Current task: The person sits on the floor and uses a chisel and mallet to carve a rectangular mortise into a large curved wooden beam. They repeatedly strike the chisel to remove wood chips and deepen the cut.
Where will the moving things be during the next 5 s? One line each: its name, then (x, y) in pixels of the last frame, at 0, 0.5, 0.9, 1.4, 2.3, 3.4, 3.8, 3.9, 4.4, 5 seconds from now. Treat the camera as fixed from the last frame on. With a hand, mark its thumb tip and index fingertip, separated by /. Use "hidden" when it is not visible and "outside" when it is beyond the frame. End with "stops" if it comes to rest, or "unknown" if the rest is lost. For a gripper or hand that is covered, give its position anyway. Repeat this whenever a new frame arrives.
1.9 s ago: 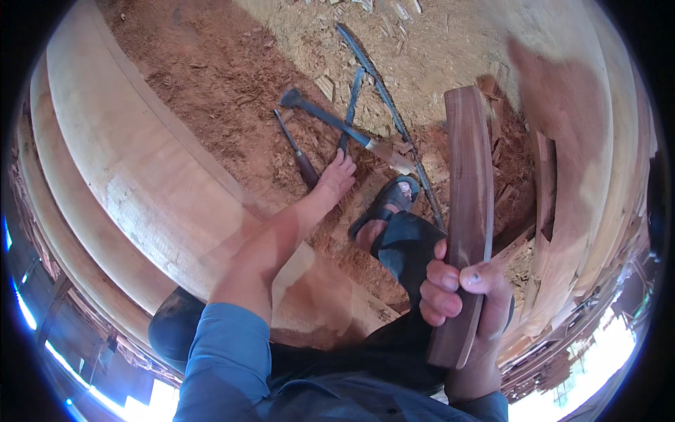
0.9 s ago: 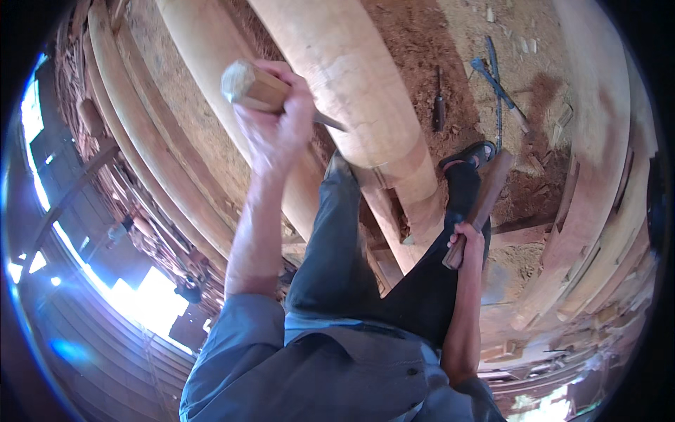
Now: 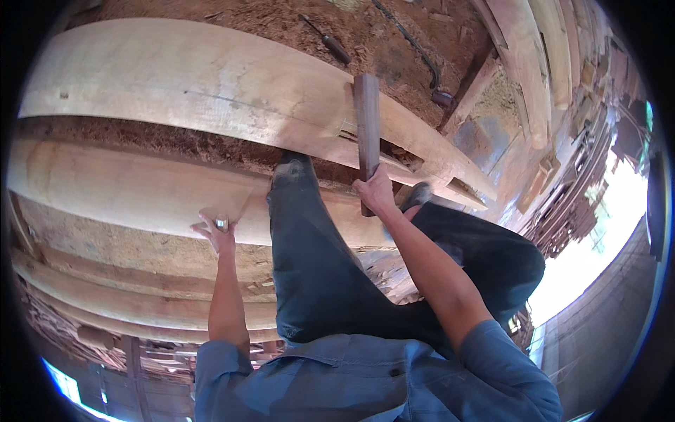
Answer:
dark wooden club mallet: (368, 142) (355, 132) (338, 117) (374, 133) (454, 249) (474, 241) (456, 211) (456, 195) (455, 188) (450, 194)
long chisel with light wooden handle: (221, 225) (211, 231) (202, 235) (193, 241) (426, 200) (426, 163) (424, 160) (422, 157) (420, 153) (417, 152)
left hand: (232, 226)/(198, 212) (218, 224)/(193, 216) (203, 223)/(188, 216) (181, 206)/(181, 199) (442, 218)/(446, 216) (448, 173)/(451, 172) (446, 170)/(450, 167) (445, 168)/(448, 165) (444, 165)/(445, 163) (440, 164)/(441, 161)
right hand: (357, 181)/(374, 171) (336, 173)/(354, 164) (331, 168)/(346, 156) (358, 178)/(365, 162) (437, 246)/(443, 239) (460, 241)/(470, 230) (446, 216)/(451, 211) (434, 216)/(439, 209) (442, 210)/(447, 205) (429, 212)/(431, 206)

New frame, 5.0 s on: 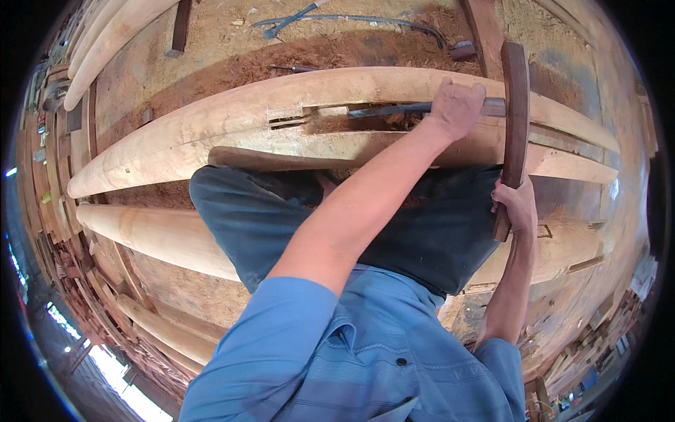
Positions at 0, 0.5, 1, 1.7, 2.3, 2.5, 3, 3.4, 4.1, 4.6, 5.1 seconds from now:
dark wooden club mallet: (516, 139) (514, 138) (509, 131) (517, 143) (548, 155) (496, 145) (490, 142) (482, 178) (514, 215) (518, 195) (527, 186)
long chisel with light wooden handle: (426, 108) (425, 108) (422, 108) (419, 109) (415, 113) (413, 113) (396, 111) (250, 147) (413, 145) (431, 133) (433, 128)
left hand: (474, 105)/(472, 100) (472, 103)/(471, 99) (471, 105)/(469, 100) (465, 109)/(463, 102) (459, 114)/(459, 105) (457, 107)/(457, 102) (448, 113)/(447, 100) (211, 122)/(198, 136) (474, 164)/(473, 151) (482, 141)/(484, 135) (481, 129)/(481, 126)
right hand: (497, 190)/(502, 178) (498, 187)/(503, 179) (495, 178)/(498, 164) (501, 185)/(503, 172) (520, 181)/(520, 169) (486, 182)/(492, 170) (466, 196)/(475, 179) (456, 228)/(467, 213) (477, 252)/(486, 236) (490, 238)/(494, 223) (507, 226)/(511, 211)

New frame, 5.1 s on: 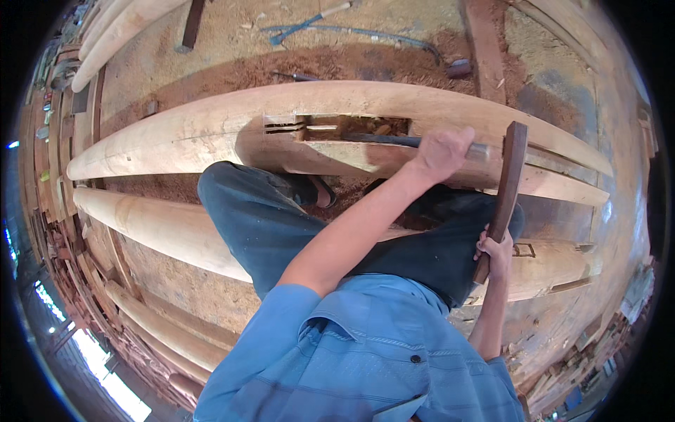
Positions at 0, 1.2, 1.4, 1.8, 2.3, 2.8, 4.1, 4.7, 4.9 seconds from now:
dark wooden club mallet: (506, 203) (586, 227) (494, 181) (578, 226) (539, 201) (462, 185) (554, 209) (470, 184) (454, 176)
long chisel with light wooden handle: (416, 142) (412, 142) (414, 143) (410, 142) (407, 143) (346, 138) (407, 141) (398, 140) (293, 93)
left hand: (462, 146)/(462, 143) (461, 145)/(461, 142) (460, 145)/(460, 141) (457, 147)/(455, 143) (452, 148)/(451, 142) (394, 143)/(379, 138) (451, 144)/(451, 139) (438, 145)/(441, 136) (339, 86)/(332, 86)
right hand: (483, 239)/(489, 226) (560, 226)/(557, 226) (496, 213)/(500, 209) (549, 221)/(548, 217) (511, 216)/(513, 209) (442, 227)/(450, 216) (511, 211)/(515, 203) (446, 228)/(454, 214) (436, 225)/(444, 211)

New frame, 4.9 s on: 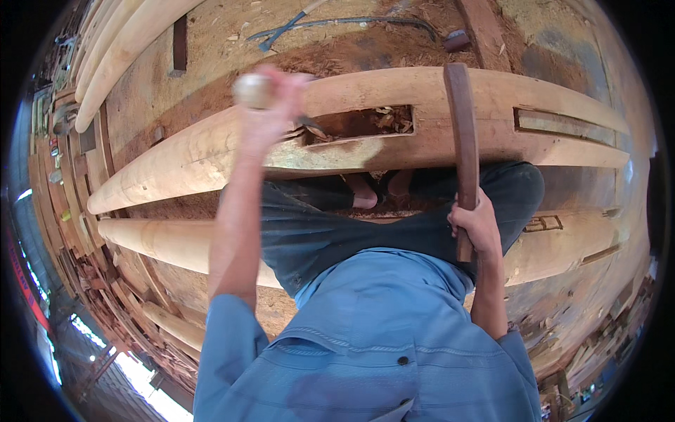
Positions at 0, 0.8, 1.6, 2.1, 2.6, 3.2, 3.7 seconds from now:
dark wooden club mallet: (466, 158) (512, 160) (538, 168) (535, 176) (533, 181) (465, 169) (524, 170)
long chisel with light wooden handle: (276, 105) (412, 133) (401, 126) (399, 130) (401, 132) (271, 113) (511, 106)
left hand: (322, 88)/(315, 90) (469, 150)/(461, 141) (451, 133)/(442, 124) (438, 135)/(437, 125) (434, 140)/(434, 130) (310, 84)/(294, 89) (577, 145)/(544, 112)
right hand: (454, 214)/(461, 197) (492, 203)/(496, 190) (500, 202)/(505, 187) (488, 205)/(494, 192) (480, 209)/(487, 196) (450, 223)/(456, 205) (490, 245)/(480, 186)

